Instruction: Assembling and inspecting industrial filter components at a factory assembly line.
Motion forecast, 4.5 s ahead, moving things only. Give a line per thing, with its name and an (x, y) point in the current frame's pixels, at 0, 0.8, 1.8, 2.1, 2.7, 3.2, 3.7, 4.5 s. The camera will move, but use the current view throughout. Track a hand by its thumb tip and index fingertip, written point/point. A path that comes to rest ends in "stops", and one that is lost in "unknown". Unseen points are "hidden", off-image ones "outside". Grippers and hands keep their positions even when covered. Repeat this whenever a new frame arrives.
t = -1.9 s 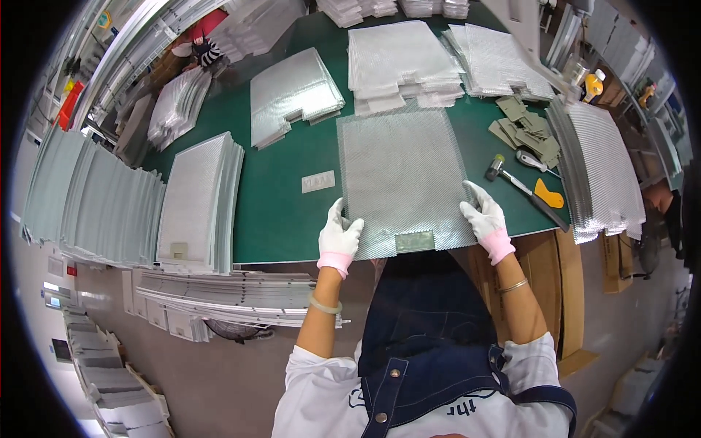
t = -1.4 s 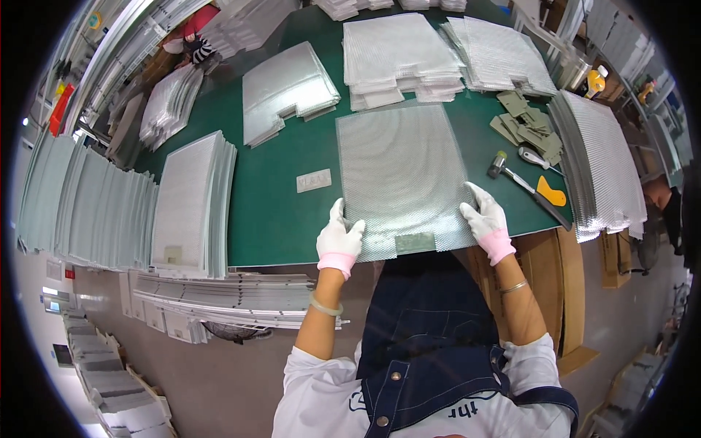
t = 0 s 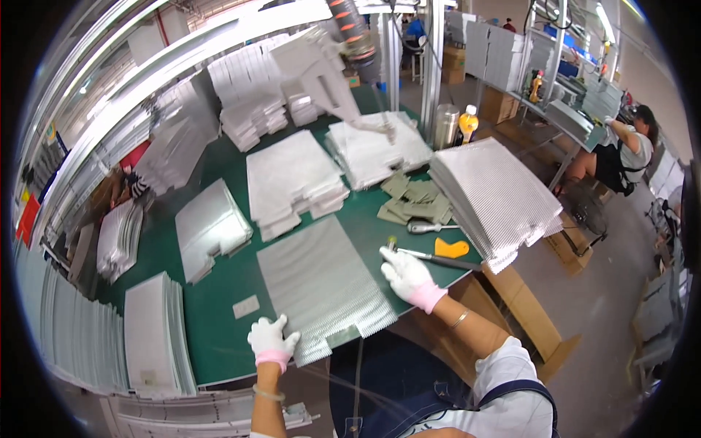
notched metal mesh sheet: (379, 146) (381, 144) (326, 282) (316, 289) stops
left hand: (297, 338)/(283, 321) (297, 350)/(282, 332) (252, 317)/(249, 308) (284, 336)/(263, 321) (294, 335)/(276, 323) stops
right hand: (384, 267)/(384, 249) (413, 126)/(417, 123) (387, 258)/(382, 251) (373, 292)/(374, 261) (377, 292)/(377, 262) stops

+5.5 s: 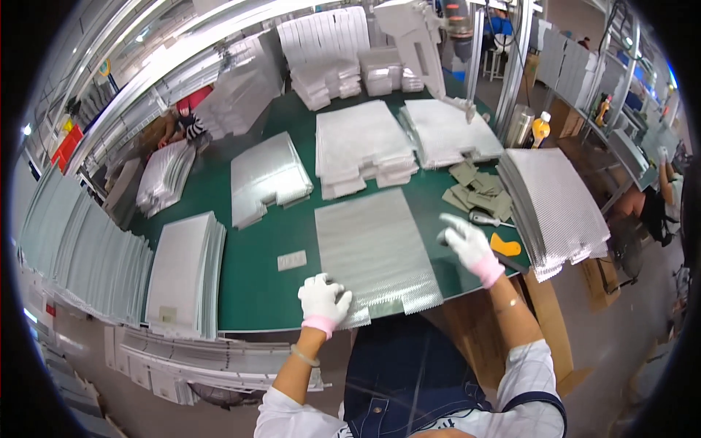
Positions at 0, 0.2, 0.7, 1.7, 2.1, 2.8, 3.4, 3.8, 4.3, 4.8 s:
notched metal mesh sheet: (359, 139) (359, 139) (360, 129) (386, 248) (369, 242) (374, 251) (373, 250) (374, 248) (382, 248) (382, 248)
left hand: (345, 293)/(342, 289) (353, 293)/(342, 289) (354, 300)/(343, 293) (310, 277)/(304, 269) (331, 292)/(312, 274) (341, 294)/(322, 279) (343, 298)/(324, 281) (345, 295)/(324, 274) (344, 295)/(332, 276) (324, 296)/(315, 275)
right hand: (443, 242)/(438, 225) (414, 151)/(420, 141) (398, 117)/(402, 112) (452, 247)/(446, 237) (433, 266)/(435, 245) (431, 272)/(434, 251) (433, 275)/(436, 254) (431, 272)/(437, 253) (430, 275)/(431, 257) (589, 228)/(601, 222)

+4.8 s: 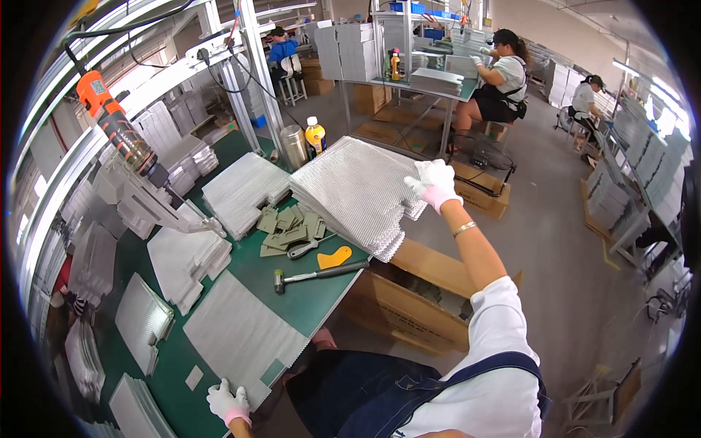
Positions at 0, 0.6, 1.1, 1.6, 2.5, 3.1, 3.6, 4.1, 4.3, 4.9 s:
coarse notched metal mesh sheet: (359, 188) (352, 190) (351, 186) (352, 183) (228, 328) (239, 333) stops
right hand: (402, 185)/(413, 170) (405, 205)/(413, 173) (399, 201)/(411, 168) (402, 170)/(397, 172) (275, 312)/(277, 313) (285, 325)/(282, 310) (289, 326)/(284, 309) (289, 326)/(286, 305) stops

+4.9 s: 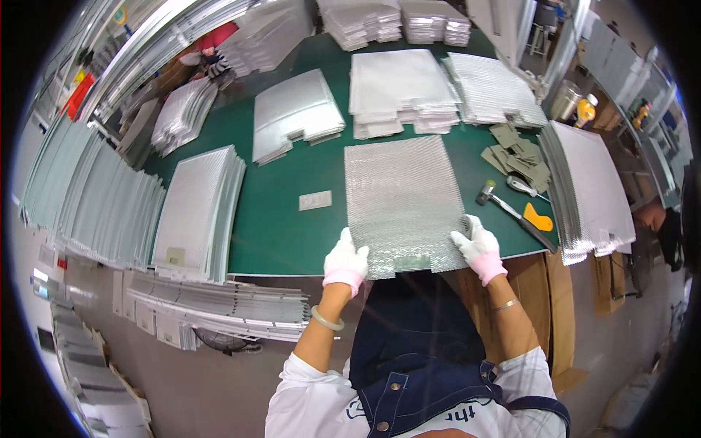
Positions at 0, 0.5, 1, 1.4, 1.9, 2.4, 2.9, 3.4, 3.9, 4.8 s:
olive green plastic latch piece: hidden hidden hidden hidden hidden hidden (514, 197) (506, 198) (498, 235) (409, 288)
left hand: (365, 248)/(345, 229) (360, 251)/(341, 227) (370, 265)/(367, 258) (373, 267)/(382, 274) (370, 269)/(379, 277) (371, 266)/(382, 275) (374, 262)/(383, 270) (372, 263)/(381, 273) (379, 269)/(388, 278) (383, 276)/(385, 291)
right hand: (454, 234)/(467, 217) (448, 238)/(465, 218) (444, 255)/(451, 236) (441, 254)/(448, 234) (514, 155)/(521, 150) (532, 175)/(530, 178) (510, 204)/(522, 192) (512, 211)/(514, 201) (498, 232)/(494, 222) (423, 287)/(413, 284)

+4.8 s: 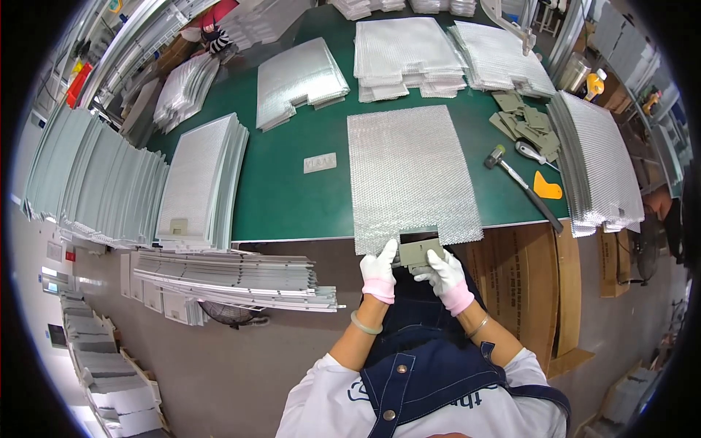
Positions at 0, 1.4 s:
left hand: (392, 240)/(393, 256) (397, 256)/(399, 259)
right hand: (432, 252)/(422, 248) (442, 237)/(443, 250)

